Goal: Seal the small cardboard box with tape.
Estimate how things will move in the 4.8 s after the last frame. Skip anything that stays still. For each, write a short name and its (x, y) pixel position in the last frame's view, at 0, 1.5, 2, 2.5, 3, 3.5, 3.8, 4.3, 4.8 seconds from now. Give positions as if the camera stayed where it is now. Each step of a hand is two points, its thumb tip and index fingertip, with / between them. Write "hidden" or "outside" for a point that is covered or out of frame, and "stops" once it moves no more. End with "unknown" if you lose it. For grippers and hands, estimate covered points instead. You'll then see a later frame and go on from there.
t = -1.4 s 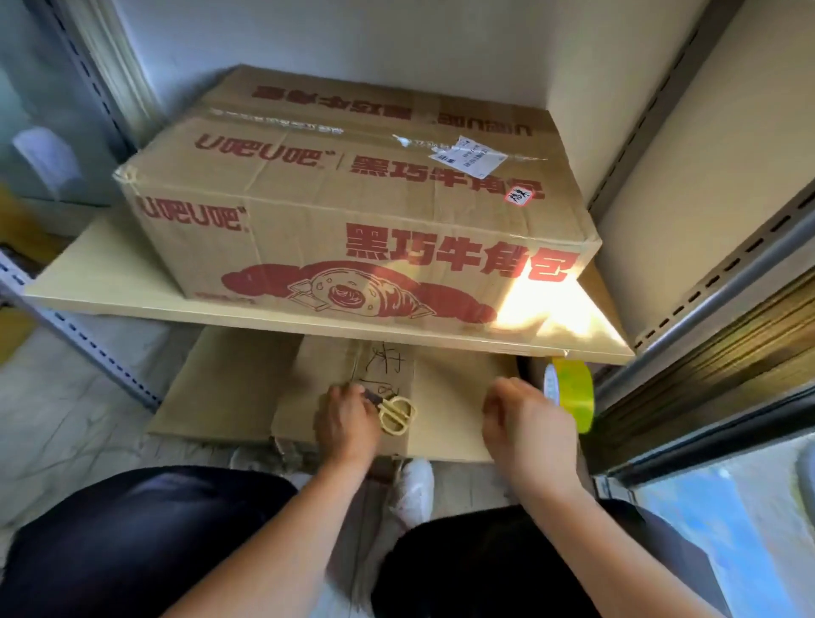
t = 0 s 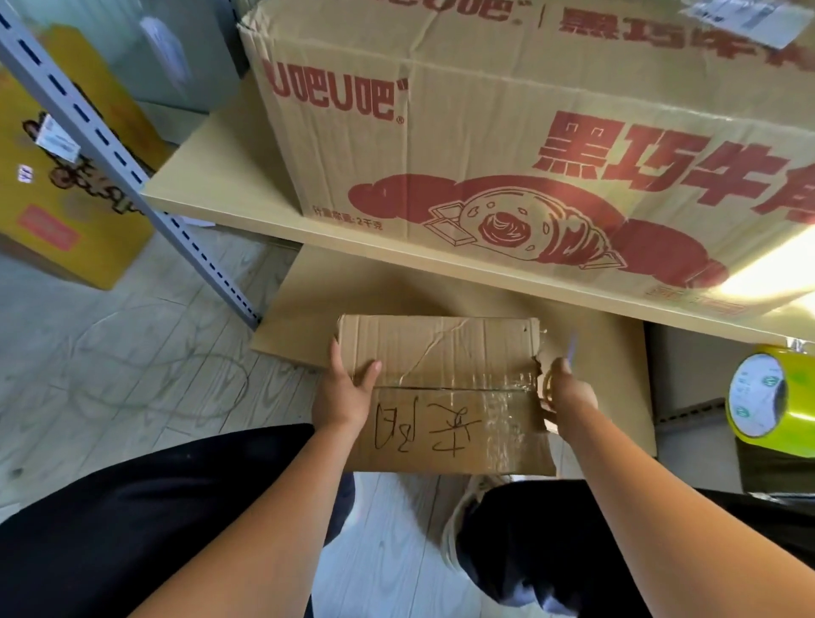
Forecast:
small cardboard box: (443, 395) (442, 441) (441, 408) (442, 419) (431, 411) (431, 411) (431, 411) (431, 411) (465, 426)
yellow-handled scissors: (560, 366) (544, 359) stops
yellow tape roll: (774, 401) (774, 401) (774, 401) (774, 401) (773, 399) (749, 409) (496, 424) (448, 392) (440, 333)
left hand: (379, 359)/(332, 337) (464, 378)/(427, 356) (424, 334)/(385, 338) (436, 340)/(423, 335) outside/(792, 402) outside/(811, 465) (525, 456)/(537, 456) (460, 405)/(468, 412) (449, 331)/(459, 337)
right hand: (554, 354)/(544, 385) (508, 399)/(518, 399) (513, 353)/(519, 349) (695, 394)/(660, 400) (787, 325)/(767, 343) (761, 348)/(735, 376) (489, 380)/(486, 399) (432, 350)/(431, 360) (425, 294)/(426, 297)

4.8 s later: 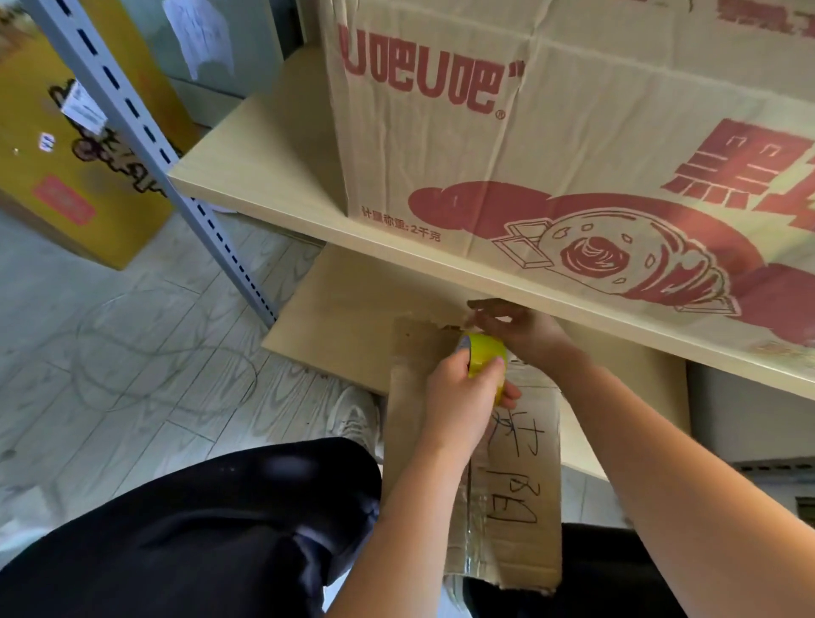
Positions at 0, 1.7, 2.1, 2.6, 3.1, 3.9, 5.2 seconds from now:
small cardboard box: (490, 459) (477, 411) (477, 382) (473, 374) (470, 406) (498, 361) (474, 429)
yellow tape roll: (483, 359) (508, 563) (499, 532) (471, 529) (465, 567) (496, 469) (454, 531)
left hand: (496, 361)/(508, 369) (508, 532)/(514, 566) (509, 509)/(503, 481) (504, 501)/(475, 500) (500, 537)/(455, 499) (520, 445)/(523, 500) (480, 512)/(469, 540)
right hand: (466, 313)/(465, 316) (496, 337)/(468, 289) (473, 488)/(481, 392) (475, 479)/(477, 388) (477, 450)/(483, 382) (505, 328)/(511, 304) (526, 418)/(504, 386)

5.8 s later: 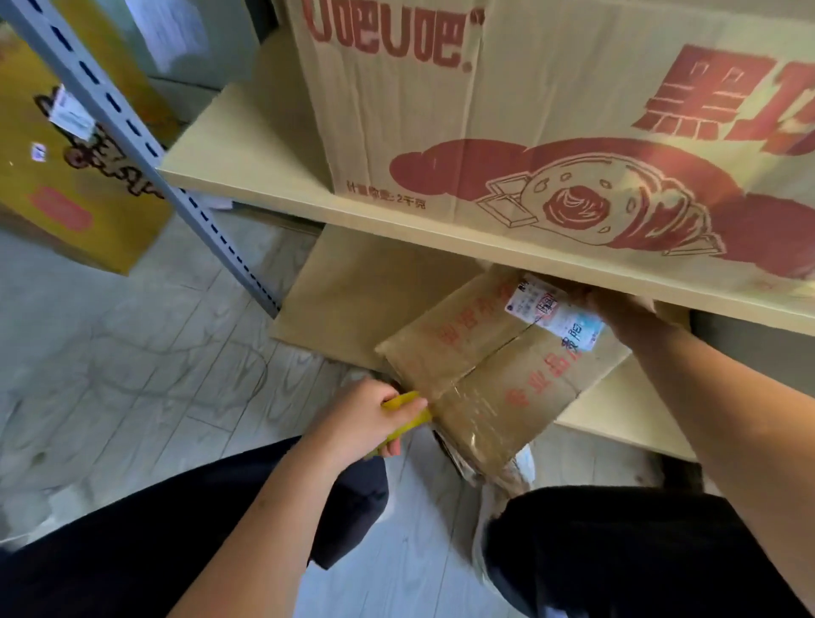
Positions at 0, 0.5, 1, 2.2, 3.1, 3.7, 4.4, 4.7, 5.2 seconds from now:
small cardboard box: (507, 373) (499, 338) (521, 389) (608, 368) (590, 388) (569, 404) (545, 379) (509, 374) (505, 385)
yellow tape roll: (401, 418) (421, 395) (434, 384) (470, 382) (468, 406) (523, 372) (446, 393) (422, 372) (366, 421)
left hand: (423, 398)/(399, 429) (439, 371)/(423, 406) (452, 365)/(434, 384) (473, 381)/(472, 403) (499, 376)/(478, 399) (555, 353)/(530, 379) (460, 364)/(425, 396) (435, 350)/(402, 371) (405, 398)/(380, 408)

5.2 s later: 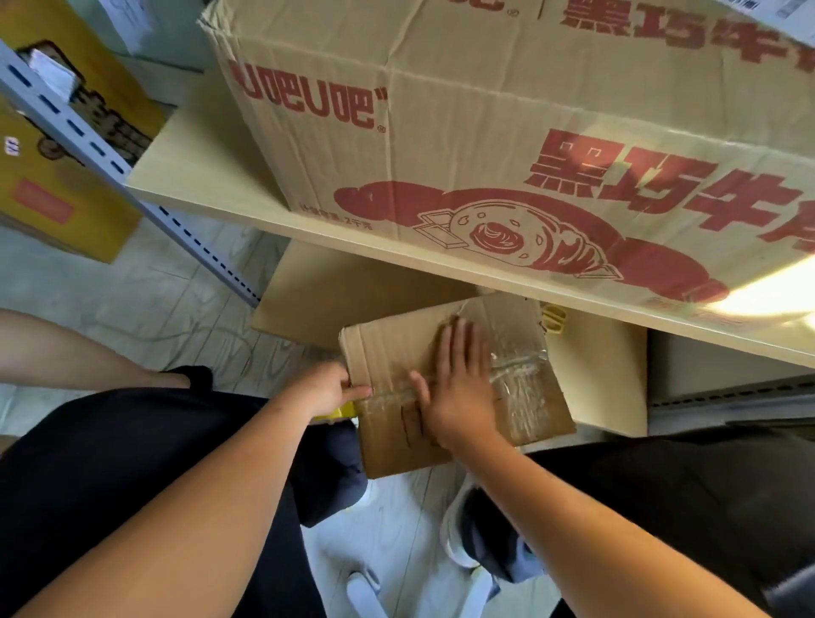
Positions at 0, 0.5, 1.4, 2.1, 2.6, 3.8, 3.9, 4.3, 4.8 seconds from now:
small cardboard box: (452, 382) (430, 352) (423, 325) (423, 325) (423, 325) (423, 325) (423, 325) (423, 325) (418, 332)
yellow-handled scissors: (550, 317) (550, 317) (539, 327) (514, 376) (420, 391) (552, 354) (542, 349) stops
yellow tape roll: (335, 410) (332, 389) (358, 375) (405, 403) (395, 416) (396, 405) (386, 403) (345, 387) (360, 397)
left hand: (370, 389)/(348, 398) (348, 370)/(336, 388) (368, 331)/(362, 356) (428, 373)/(418, 368) (417, 392)/(421, 392) (413, 350)/(412, 368) (396, 345)/(395, 368) (361, 327)/(340, 349) (324, 330)/(310, 339)
right hand: (421, 364)/(452, 325) (354, 383)/(352, 346) (554, 328)/(558, 332) (499, 381)/(515, 401) (407, 388)/(448, 420) (557, 366)/(559, 373) (542, 357)/(549, 366) (564, 325)/(563, 334) (474, 311)/(517, 313)

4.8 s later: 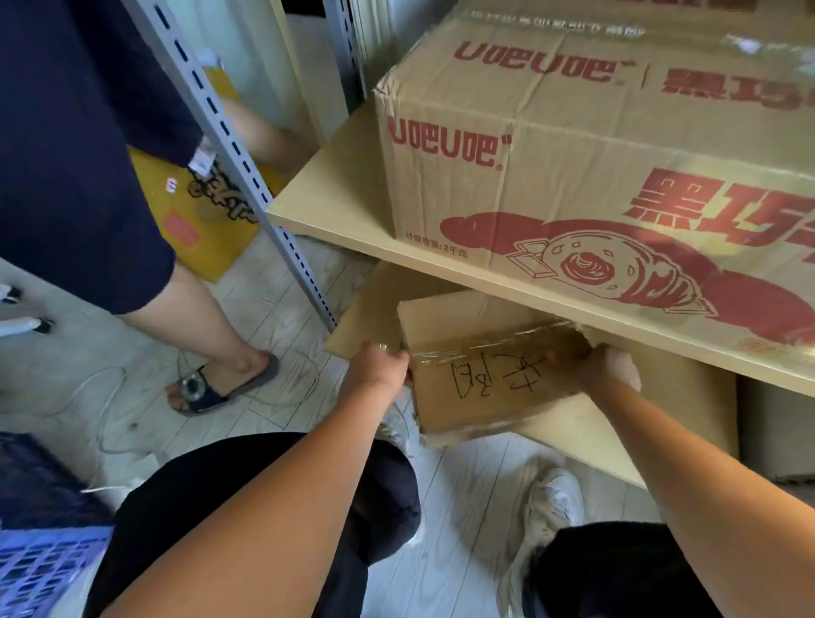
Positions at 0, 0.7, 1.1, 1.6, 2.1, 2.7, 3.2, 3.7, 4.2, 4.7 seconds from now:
small cardboard box: (490, 363) (436, 346) (436, 346) (436, 346) (436, 346) (432, 340) (446, 356) (477, 338) (490, 355) (505, 361)
yellow tape roll: (429, 418) (463, 435) (504, 459) (483, 425) (485, 445) (478, 436) (446, 470) (472, 411) (492, 377) (436, 368)
left hand: (401, 350)/(387, 358) (470, 409)/(484, 391) (512, 428)/(519, 422) (485, 410)/(488, 425) (491, 408)/(497, 432) (492, 424)/(493, 436) (457, 450)/(455, 475) (494, 382)/(469, 405) (494, 368)/(491, 385) (450, 360)/(416, 364)
right hand: (546, 352)/(589, 360) (480, 394)/(482, 395) (522, 405)/(512, 401) (517, 333)/(508, 331) (492, 372)/(505, 328) (498, 391)/(502, 354) (530, 339)/(531, 349) (510, 351)/(546, 324) (550, 360)/(559, 353) (576, 381)/(578, 400)

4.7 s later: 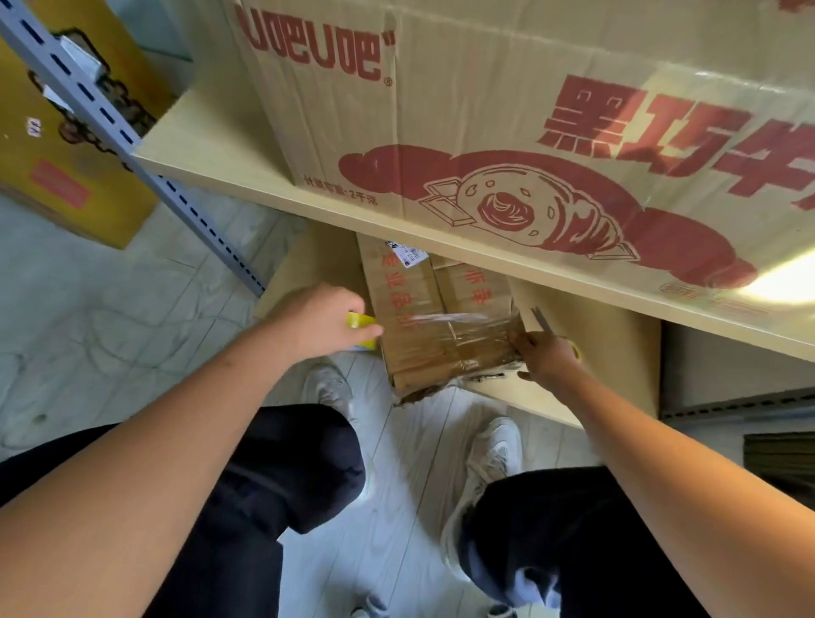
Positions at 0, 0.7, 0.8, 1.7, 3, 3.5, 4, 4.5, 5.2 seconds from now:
small cardboard box: (439, 319) (440, 302) (442, 303) (443, 304) (435, 291) (429, 286) (441, 304) (473, 312) (472, 315)
yellow tape roll: (362, 333) (366, 377) (364, 375) (350, 352) (342, 359) (373, 371) (323, 345) (377, 312) (393, 305)
left hand: (376, 322)/(339, 329) (385, 363)/(372, 383) (367, 372)/(361, 384) (360, 336)/(352, 345) (357, 355)/(338, 364) (385, 363)/(367, 382) (361, 312)/(320, 321) (412, 289)/(372, 291) (415, 285)/(395, 295)
right hand: (511, 334)/(514, 352) (396, 370)/(438, 332) (416, 371)/(439, 337) (415, 405)/(438, 354) (402, 334)/(471, 313) (398, 343)/(443, 306) (463, 305)/(484, 303) (499, 324)/(506, 328) (508, 322)/(500, 322)

